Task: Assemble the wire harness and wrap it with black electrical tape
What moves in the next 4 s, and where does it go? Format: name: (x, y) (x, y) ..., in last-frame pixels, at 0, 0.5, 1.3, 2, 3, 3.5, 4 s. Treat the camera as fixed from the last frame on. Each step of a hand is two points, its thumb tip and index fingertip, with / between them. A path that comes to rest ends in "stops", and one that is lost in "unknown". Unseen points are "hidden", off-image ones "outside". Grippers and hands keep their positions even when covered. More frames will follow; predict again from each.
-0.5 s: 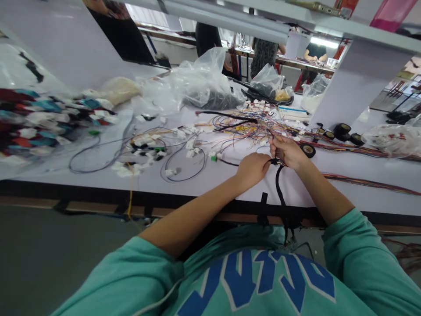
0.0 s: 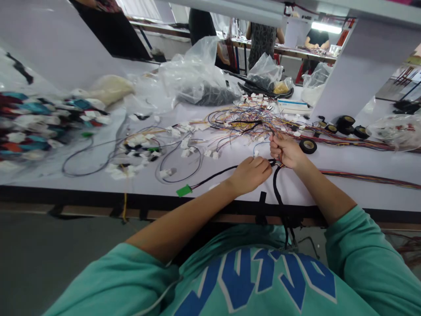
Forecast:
black-taped branching wire harness: (275, 162) (271, 163) (261, 162) (258, 166) stops
left hand: (265, 171)/(269, 170) (263, 153)/(261, 158) (234, 136)/(233, 141) (235, 144)/(234, 151) (233, 143)/(235, 147) (232, 145)/(233, 153) unknown
right hand: (269, 135)/(271, 139) (263, 142)/(263, 149) (249, 154)/(244, 139) (240, 152)/(244, 155) (241, 151)/(242, 157) (242, 152)/(241, 157) (238, 158)/(243, 159)

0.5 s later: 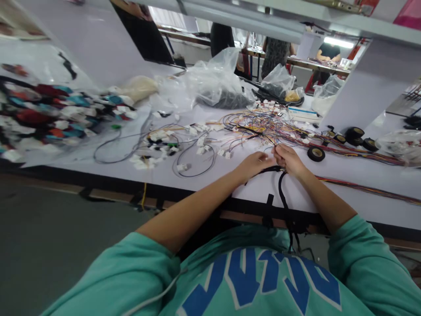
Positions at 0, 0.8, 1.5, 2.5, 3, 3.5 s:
black-taped branching wire harness: (280, 168) (270, 166) (266, 169) stops
left hand: (273, 157)/(270, 162) (247, 139)/(246, 143) (247, 146)/(246, 153) (244, 145)/(246, 149) (244, 147)/(244, 155) unknown
right hand: (275, 146)/(274, 154) (259, 157)/(255, 143) (250, 155)/(254, 157) (251, 153)/(252, 159) (252, 155)/(250, 159) (248, 160)/(252, 162)

